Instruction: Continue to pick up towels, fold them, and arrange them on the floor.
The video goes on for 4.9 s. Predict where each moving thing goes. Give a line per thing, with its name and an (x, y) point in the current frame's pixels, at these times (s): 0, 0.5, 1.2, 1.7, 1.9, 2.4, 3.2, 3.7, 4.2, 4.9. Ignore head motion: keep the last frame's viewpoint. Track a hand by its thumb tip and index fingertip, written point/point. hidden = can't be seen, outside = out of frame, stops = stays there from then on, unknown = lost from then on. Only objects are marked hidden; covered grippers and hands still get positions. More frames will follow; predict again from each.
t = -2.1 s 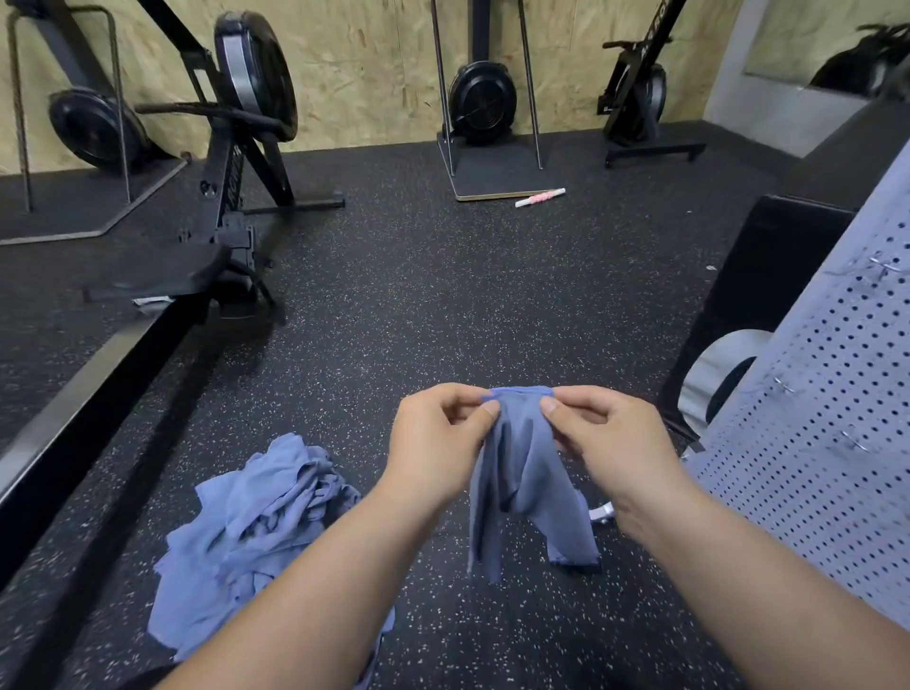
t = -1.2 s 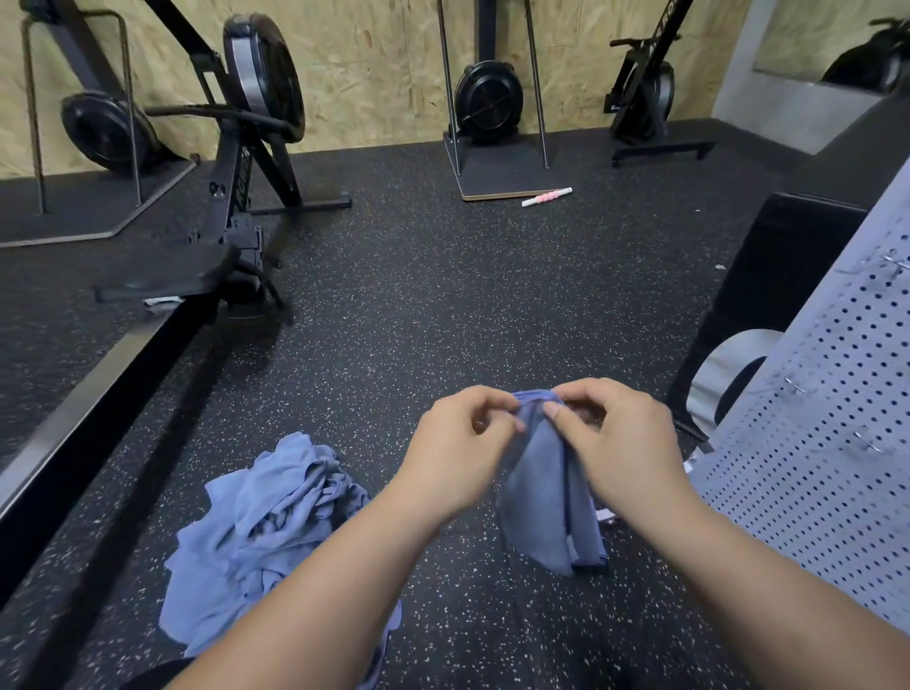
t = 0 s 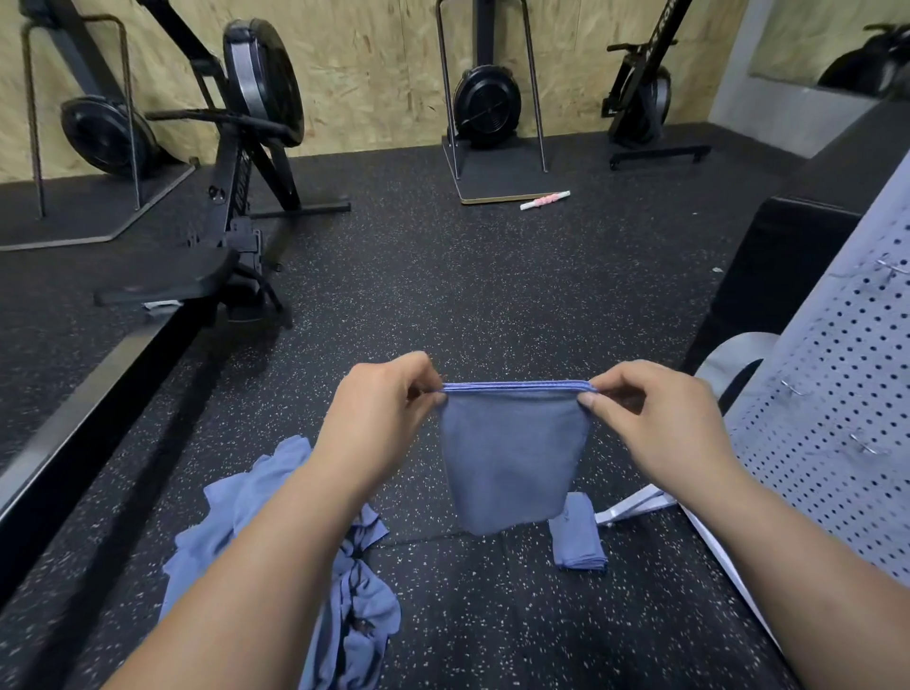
blue towel: (513, 452) (532, 469) (523, 456) (485, 413) (502, 378) (523, 441) (524, 401) (525, 397) (525, 391) (526, 413)
left hand: (439, 398)/(432, 395) (506, 429)/(513, 380) (466, 372)/(481, 362) (362, 331)/(366, 332) (360, 328)/(361, 333) (399, 363)/(386, 348) (424, 398)/(421, 354) (400, 365)/(405, 359) (392, 345)/(393, 366) (400, 376)/(391, 408)
right hand: (586, 400)/(589, 397) (539, 421)/(546, 419) (548, 500)/(582, 481) (591, 416)/(600, 419) (629, 355)/(626, 375) (620, 363)/(613, 370) (619, 404)/(617, 358) (636, 370)/(631, 351) (639, 353)/(637, 360) (625, 400)/(628, 391)

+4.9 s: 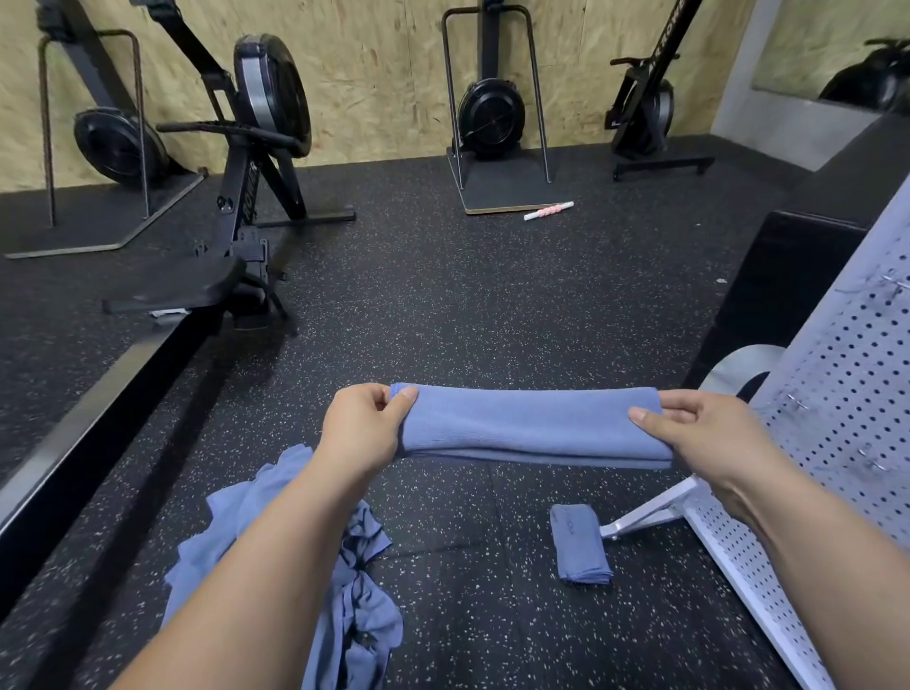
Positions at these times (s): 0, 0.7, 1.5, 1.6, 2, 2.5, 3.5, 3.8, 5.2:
blue towel: (532, 425) (519, 421) (550, 421) (549, 428) (526, 446) (551, 552) (534, 523) (533, 527) (532, 549)
left hand: (405, 387)/(396, 419) (508, 434)/(509, 422) (519, 437)/(512, 420) (524, 421)/(506, 399) (501, 423)/(498, 387) (531, 545)/(531, 514) (522, 548)/(524, 514) (528, 555)/(524, 513) (261, 551)/(258, 530)
right hand: (630, 413)/(634, 404) (534, 455)/(529, 419) (574, 406)/(575, 369) (574, 409)/(573, 367) (543, 445)/(545, 389) (559, 557)/(554, 524) (546, 548)/(541, 520) (544, 561)/(541, 530) (379, 565)/(384, 532)

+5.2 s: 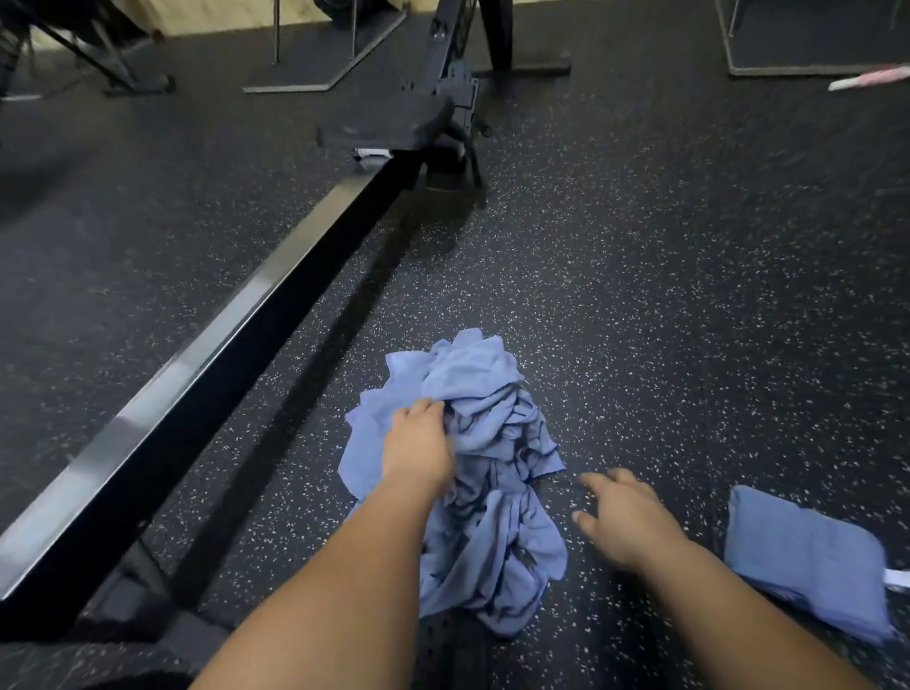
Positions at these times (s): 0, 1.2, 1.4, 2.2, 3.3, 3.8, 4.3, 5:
blue towel: (462, 381) outside outside outside outside outside outside outside
left hand: (445, 437)/(443, 413) (834, 540)/(804, 502) outside outside outside outside outside (904, 259)/outside
right hand: (576, 507)/(582, 467) (843, 586)/(846, 571) outside outside outside outside outside outside

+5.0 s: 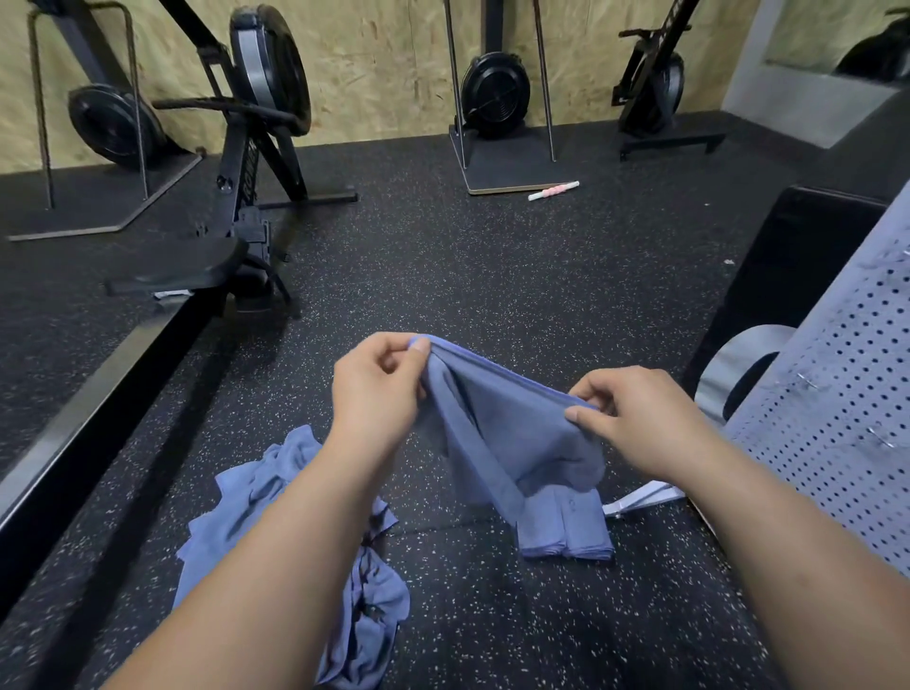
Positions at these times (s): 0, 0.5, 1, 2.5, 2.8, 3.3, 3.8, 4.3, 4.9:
blue towel: (505, 431) (490, 417) (551, 484) (507, 467) (486, 414) (508, 419) (521, 393) (516, 420) (524, 402)
left hand: (420, 342)/(426, 348) (378, 345)/(378, 345) (474, 383)/(479, 361) (470, 373)/(474, 367) (383, 325)/(383, 319) (368, 335)/(374, 332) (369, 370)/(373, 365) (340, 370)/(345, 365) (356, 362)/(359, 367)
right hand: (568, 411)/(577, 414) (597, 374)/(597, 374) (546, 409)/(531, 393) (545, 423)/(545, 405) (599, 420)/(603, 419) (655, 367)/(660, 382) (671, 333)/(673, 321) (635, 342)/(637, 347) (658, 320)/(654, 342)

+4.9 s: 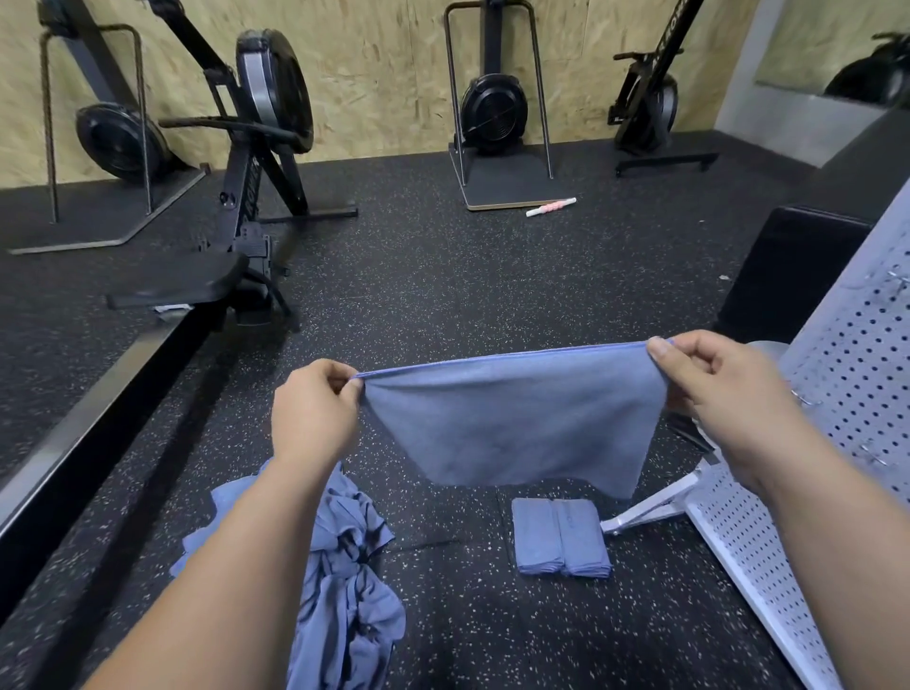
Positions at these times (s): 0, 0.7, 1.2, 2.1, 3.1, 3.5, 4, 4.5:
blue towel: (519, 418) (516, 458) (511, 488) (546, 465) (508, 454) (522, 462) (510, 483) (497, 448)
left hand: (353, 378)/(356, 383) (449, 388)/(449, 390) (505, 412)/(503, 407) (487, 433)/(478, 438) (440, 394)/(436, 375) (500, 422)/(498, 378) (484, 391)/(498, 382) (406, 355)/(410, 351)
right hand: (649, 339)/(646, 360) (580, 383)/(580, 384) (521, 408)/(520, 407) (567, 383)/(561, 383) (577, 392)/(574, 390) (530, 417)/(528, 414) (533, 493)/(558, 474) (576, 477)/(590, 462)

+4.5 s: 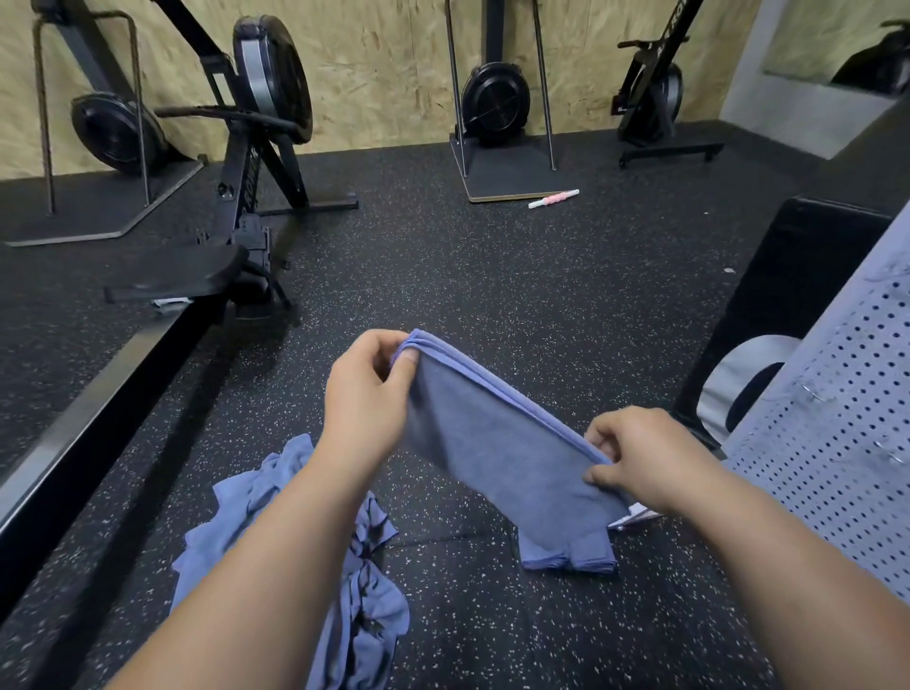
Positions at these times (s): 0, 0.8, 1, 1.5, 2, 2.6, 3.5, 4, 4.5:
blue towel: (505, 445) (524, 433) (522, 419) (523, 389) (527, 388) (533, 406) (527, 432) (514, 400) (541, 399)
left hand: (411, 351)/(415, 346) (392, 366)/(385, 364) (384, 382)/(368, 347) (418, 378)/(411, 338) (408, 371)/(417, 341) (424, 388)/(420, 385) (448, 393)/(441, 398) (524, 397)/(502, 396) (507, 407)/(495, 374)
right hand: (584, 475)/(599, 460) (614, 383)/(625, 373) (625, 385)/(636, 345) (625, 392)/(626, 345) (640, 371)/(634, 344) (638, 377)/(630, 366) (601, 384)/(610, 386) (538, 433)/(518, 409) (571, 381)/(572, 351)

